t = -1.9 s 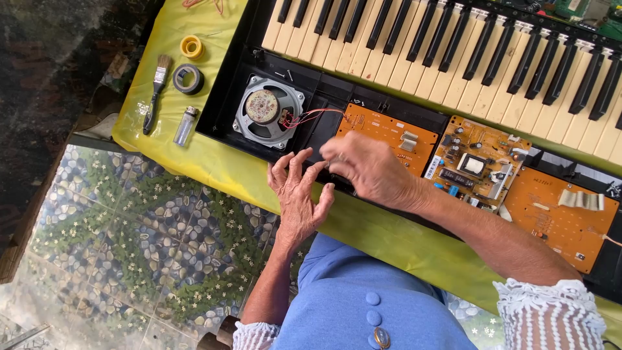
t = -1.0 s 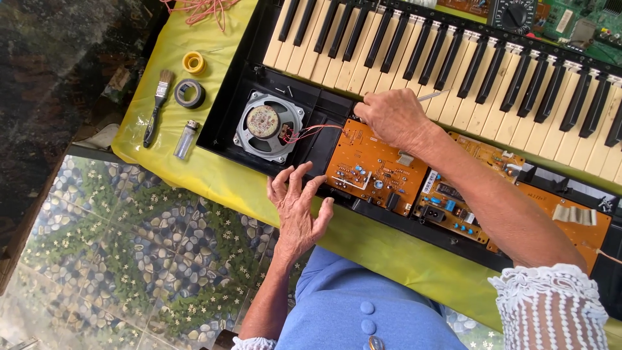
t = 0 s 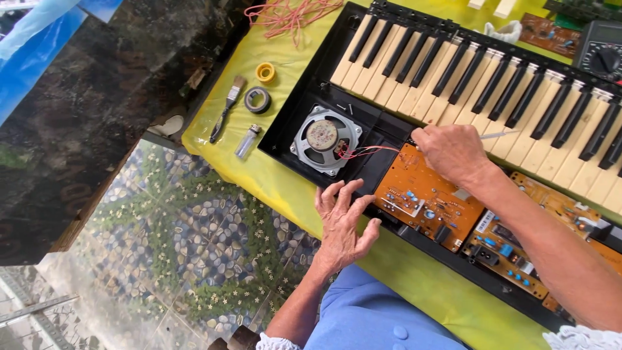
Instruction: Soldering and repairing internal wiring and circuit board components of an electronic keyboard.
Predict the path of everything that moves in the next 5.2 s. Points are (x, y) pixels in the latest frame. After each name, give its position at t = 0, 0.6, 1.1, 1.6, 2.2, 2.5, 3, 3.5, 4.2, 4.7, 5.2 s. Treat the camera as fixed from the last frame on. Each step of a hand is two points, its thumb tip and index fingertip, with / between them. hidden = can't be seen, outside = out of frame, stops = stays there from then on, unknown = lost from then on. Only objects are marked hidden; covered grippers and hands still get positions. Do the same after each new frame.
small metal screwdriver with clear handle: (482, 137) (479, 139) (477, 141) (491, 139) (471, 137) (470, 139) (476, 136) (477, 132) (418, 162) (461, 170) (459, 170)
left hand: (381, 223)/(375, 201) (380, 221)/(375, 202) (380, 222)/(375, 201) (381, 221)/(377, 201) (380, 222)/(376, 202) (380, 221)/(376, 201) (380, 222)/(375, 203) (380, 224)/(375, 203) (380, 206)/(382, 186) (387, 191)/(389, 172) (389, 192)/(389, 175)
right hand: (423, 140)/(429, 147) (420, 142)/(429, 148) (427, 139)/(427, 143) (429, 134)/(434, 142) (412, 140)/(421, 143) (418, 142)/(419, 142) (418, 144)/(427, 146) (418, 140)/(425, 141) (406, 166)/(406, 166) (398, 171)/(401, 170) (393, 173)/(399, 167)

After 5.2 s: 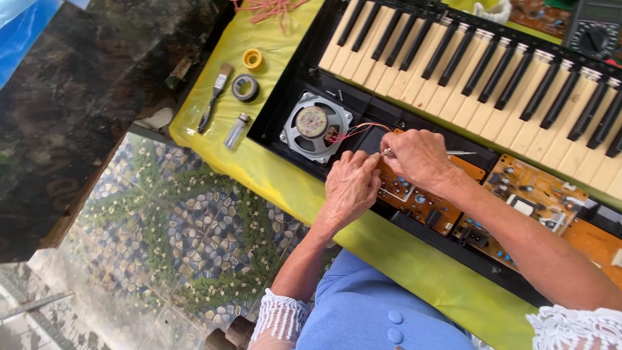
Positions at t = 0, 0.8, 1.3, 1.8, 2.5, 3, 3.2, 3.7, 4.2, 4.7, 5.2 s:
small metal screwdriver with clear handle: (448, 153) (450, 150) (443, 145) (441, 145) (437, 148) (438, 147) (451, 152) (437, 146) (433, 145) (434, 145) (426, 144)
left hand: (379, 177)/(379, 159) (378, 173)/(377, 161) (379, 174)/(375, 167) (377, 174)/(373, 170) (376, 173)/(373, 165) (375, 171)/(374, 160) (373, 172)/(374, 159) (375, 171)/(375, 159) (374, 172)/(371, 166) (373, 171)/(371, 166) (372, 174)/(366, 170)

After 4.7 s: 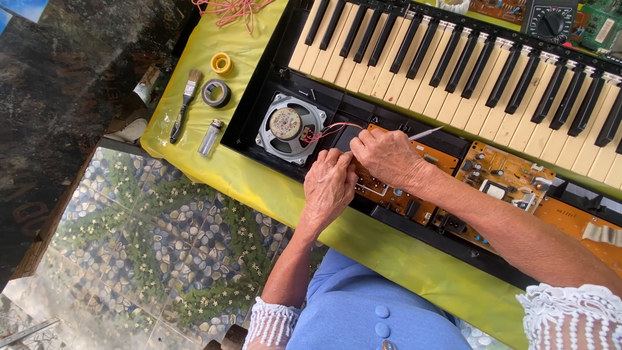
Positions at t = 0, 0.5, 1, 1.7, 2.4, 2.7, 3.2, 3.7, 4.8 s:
small metal screwdriver with clear handle: (411, 138) (404, 138) (417, 140) (407, 136) (405, 139) (416, 138) (382, 143) (377, 142) hidden
right hand: (358, 149)/(365, 148) (359, 152)/(362, 149) (367, 147)/(371, 148) (355, 149)/(364, 151) (356, 149)/(364, 150) (360, 149)/(368, 146) (360, 152)/(364, 147) (355, 149)/(359, 144) (357, 137)/(356, 122)

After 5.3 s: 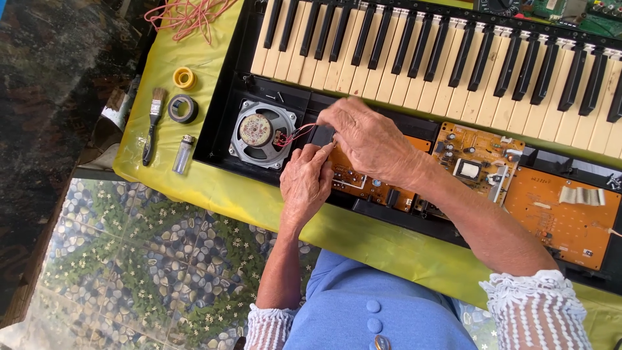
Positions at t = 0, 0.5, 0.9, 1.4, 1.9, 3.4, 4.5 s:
small metal screwdriver with clear handle: hidden hidden hidden hidden hidden (329, 130) (390, 89)
left hand: (328, 166)/(332, 149) (328, 167)/(327, 160) (327, 166)/(326, 161) (327, 166)/(324, 164) (328, 165)/(327, 162) (323, 166)/(329, 152) (334, 144)/(336, 133)
right hand: (330, 133)/(319, 118) (316, 145)/(318, 126) (317, 144)/(321, 126) (309, 143)/(302, 127) (322, 147)/(313, 136) (319, 142)/(331, 130) (344, 112)/(354, 117)

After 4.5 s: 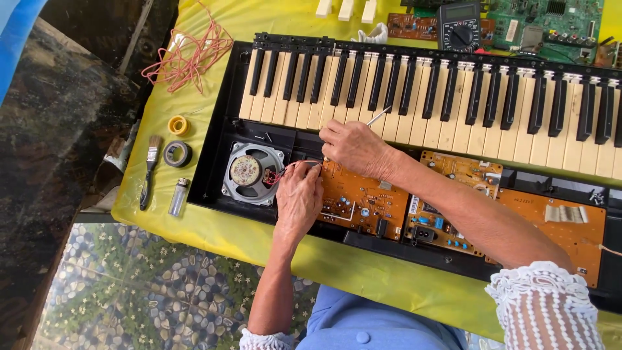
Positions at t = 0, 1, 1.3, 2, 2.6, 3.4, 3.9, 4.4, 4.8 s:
small metal screwdriver with clear handle: (369, 123) (374, 116) (379, 128) (409, 133) (404, 138) (449, 155) (420, 136) (375, 129) (374, 130)
left hand: (320, 178)/(321, 168) (318, 178)/(319, 168) (319, 177)/(319, 166) (327, 158)/(333, 159) (318, 155)/(323, 155) (366, 180)/(375, 180) (321, 202)/(325, 198) (332, 200)/(321, 182) (333, 199)/(320, 186)
right hand: (328, 147)/(338, 151) (329, 142)/(342, 144) (350, 141)/(351, 139) (341, 161)/(349, 167) (336, 153)/(335, 156) (375, 185)/(383, 182) (355, 162)/(359, 161) (326, 154)/(335, 153) (322, 150)/(333, 151)

